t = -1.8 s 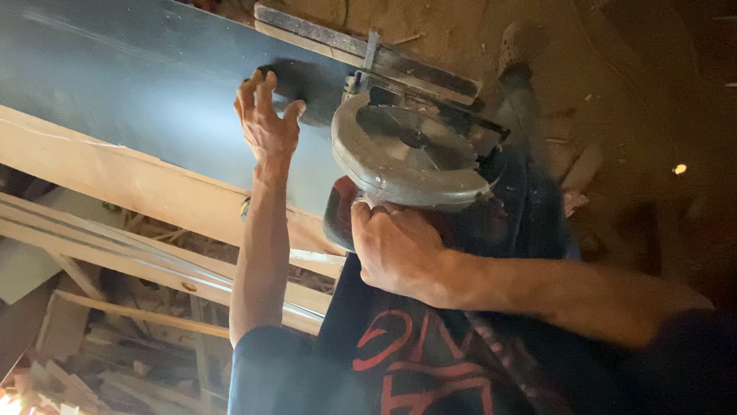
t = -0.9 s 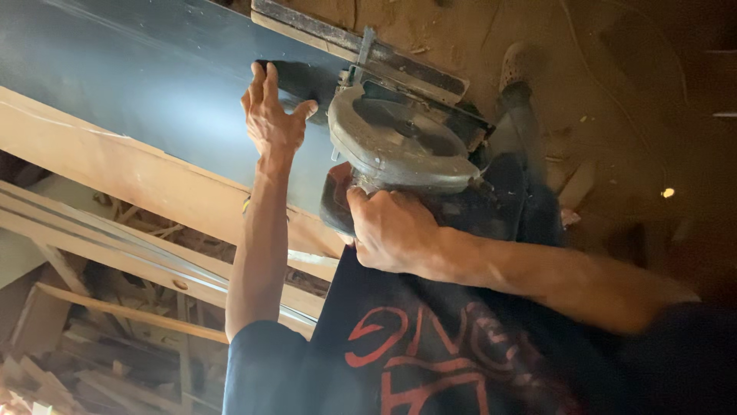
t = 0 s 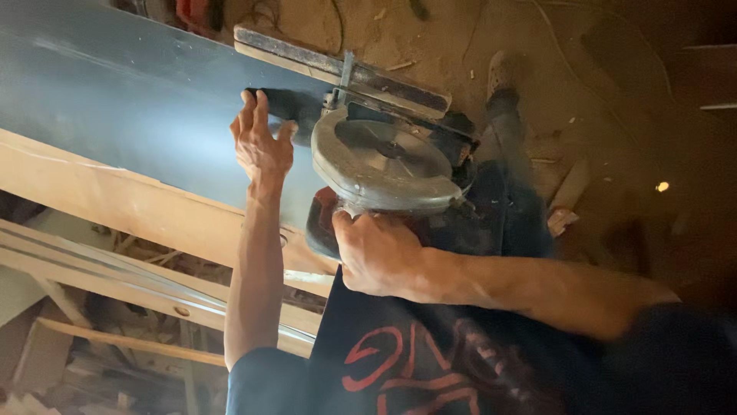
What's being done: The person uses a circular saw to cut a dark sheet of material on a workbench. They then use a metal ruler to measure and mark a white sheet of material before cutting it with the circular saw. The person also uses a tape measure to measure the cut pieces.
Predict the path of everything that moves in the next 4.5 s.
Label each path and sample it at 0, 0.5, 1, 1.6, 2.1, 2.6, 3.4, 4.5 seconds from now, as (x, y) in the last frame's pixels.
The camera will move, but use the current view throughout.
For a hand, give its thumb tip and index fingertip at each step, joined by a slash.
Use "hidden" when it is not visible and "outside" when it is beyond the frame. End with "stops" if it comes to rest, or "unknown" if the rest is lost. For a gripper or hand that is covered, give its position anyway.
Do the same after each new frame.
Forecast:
red and grey circular saw: (385, 168) (372, 171) (350, 205) (341, 213) (328, 215) (307, 219) (262, 192) (231, 230)
left hand: (293, 128)/(261, 92) (290, 133)/(260, 101) (286, 146)/(276, 121) (271, 148)/(242, 121) (255, 143)/(230, 117) (241, 150)/(224, 124) (199, 173)/(175, 156) (377, 217)/(351, 213)
right hand: (353, 258)/(353, 234) (329, 261)/(346, 238) (332, 273)/(329, 230) (322, 281)/(322, 251) (313, 281)/(314, 253) (297, 277)/(293, 253) (261, 243)/(279, 240) (255, 297)/(246, 276)

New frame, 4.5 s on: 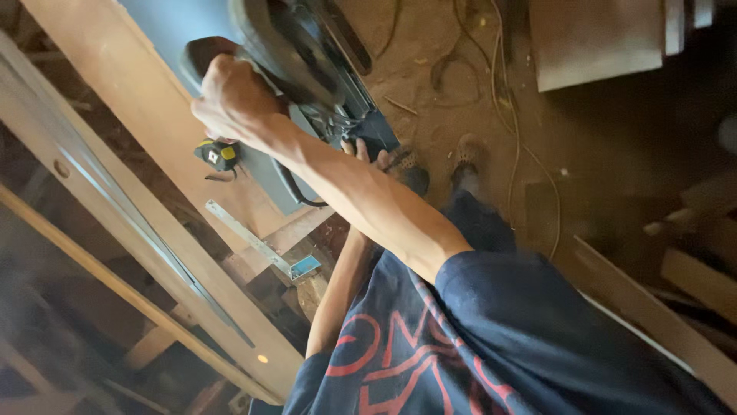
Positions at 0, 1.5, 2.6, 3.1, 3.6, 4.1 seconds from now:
red and grey circular saw: (276, 58) (242, 21) hidden hidden hidden outside
left hand: (395, 171)/(383, 149) (408, 181)/(397, 164) (363, 163)/(351, 153) (374, 165)/(327, 135) (393, 170)/(352, 135) (369, 115)/(350, 89)
right hand: (223, 135)/(241, 108) (198, 40)/(205, 53) unknown

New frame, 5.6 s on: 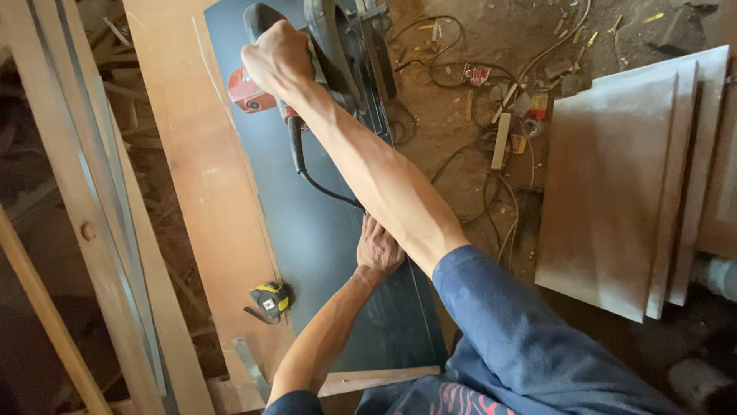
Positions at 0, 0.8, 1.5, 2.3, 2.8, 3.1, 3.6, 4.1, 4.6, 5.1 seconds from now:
red and grey circular saw: (311, 60) (307, 31) outside outside outside (376, 60) (564, 253) (550, 313) (504, 260) (460, 194)
left hand: (404, 235)/(400, 213) (398, 201)/(391, 180) (399, 212)/(388, 185) (388, 212)/(382, 185) (392, 204)/(380, 176) (398, 212)/(385, 186) (422, 210)/(402, 183) (467, 300)/(456, 283) (491, 289)/(497, 288) (481, 241)/(486, 242)
right hand: (258, 51)/(262, 65) (250, 25)/(261, 29) outside outside outside (374, 76)/(387, 87) (561, 262)/(561, 250) (544, 319)/(546, 305) (484, 289)/(484, 270) (456, 219)/(448, 211)

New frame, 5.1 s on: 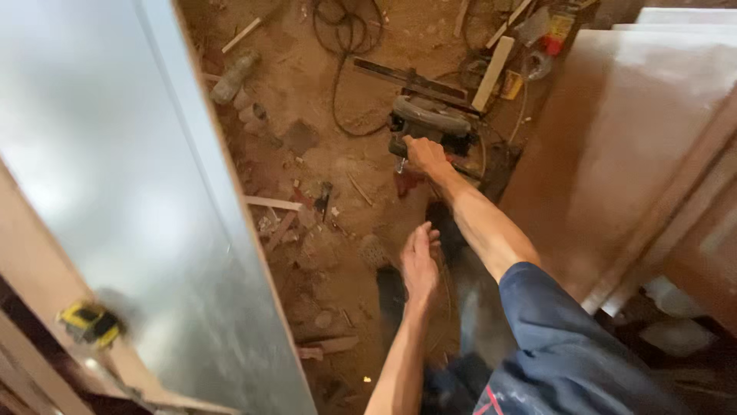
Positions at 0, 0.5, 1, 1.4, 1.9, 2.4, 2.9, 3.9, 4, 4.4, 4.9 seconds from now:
red and grey circular saw: (430, 121) (406, 102) (434, 44) stops
long narrow dark laminate strip: (207, 138) (207, 138) (207, 138) (207, 138) (240, 209) (233, 218) (264, 248) (285, 333) (281, 333) (275, 327) (280, 370)
left hand: (419, 231)/(429, 224) (420, 218)/(421, 213) (343, 309)/(325, 314) (259, 317)/(236, 305) (271, 303)/(247, 293) (274, 343)/(246, 327) (278, 359)/(276, 339) (289, 349)/(247, 328) (288, 348)/(247, 327) (285, 351)/(243, 328) (260, 352)/(297, 346)
right hand: (413, 155)/(406, 138) (398, 139)/(393, 130) (377, 179)/(379, 160) (260, 271)/(272, 243) (252, 256)/(269, 239) (230, 229)/(232, 228) (218, 296)/(223, 284) (293, 358)/(302, 360) (291, 359)/(299, 362) (288, 363)/(297, 364) outside

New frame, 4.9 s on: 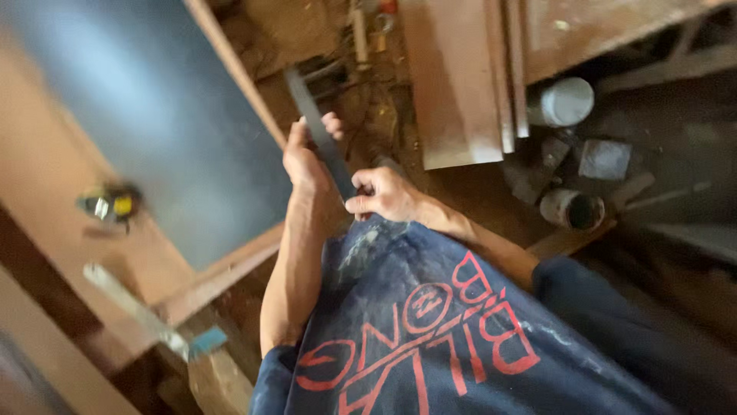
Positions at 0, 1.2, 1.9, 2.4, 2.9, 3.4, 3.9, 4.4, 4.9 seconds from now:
long narrow dark laminate strip: (319, 133) outside (412, 11) outside outside outside outside (416, 0) outside
white cabinet door panel: (451, 81) (451, 81) (451, 81) (451, 81) (451, 81) (451, 81) (455, 45) (449, 62) (449, 71)
left hand: (301, 124)/(323, 118) outside (432, 1)/outside outside outside outside outside outside outside
right hand: (349, 204)/(356, 202) (464, 31)/outside (437, 29)/(450, 13) (475, 46)/(490, 51) (479, 50)/(503, 49) (485, 56)/(502, 52) (474, 48)/(495, 48) (464, 57)/(469, 61) (475, 102)/(482, 105)

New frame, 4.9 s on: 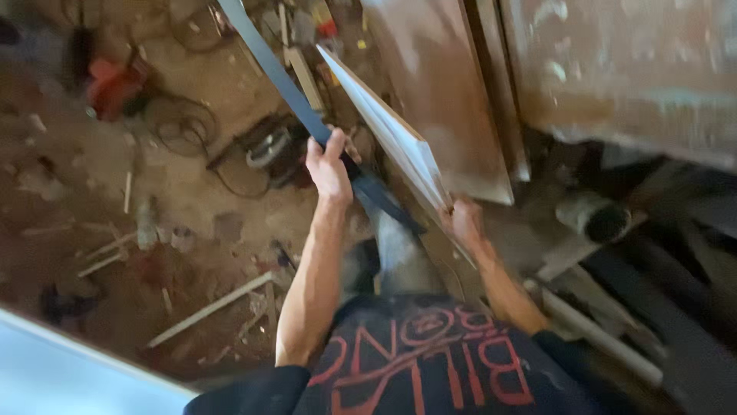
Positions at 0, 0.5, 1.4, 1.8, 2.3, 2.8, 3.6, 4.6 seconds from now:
long narrow dark laminate strip: (313, 124) (373, 290) (443, 297) (424, 285) (428, 294) (451, 314) (454, 325) (480, 352)
white cabinet door panel: (397, 156) (430, 250) (433, 275) (447, 285) (453, 330) (472, 335) (487, 313) (503, 328)
left hand: (339, 132)/(335, 133) (394, 284)/(386, 277) (392, 256)/(396, 245) (401, 257)/(381, 242) (409, 275)/(401, 260) (423, 280)/(412, 261) (415, 268)/(409, 257) (462, 330)/(470, 325)
right hand: (440, 206)/(450, 201) (476, 314)/(484, 311) (486, 340)/(492, 333) (489, 344)/(493, 337) (521, 373)/(521, 363) (501, 403)/(502, 384) (500, 397)/(513, 384) (504, 396)/(519, 390)

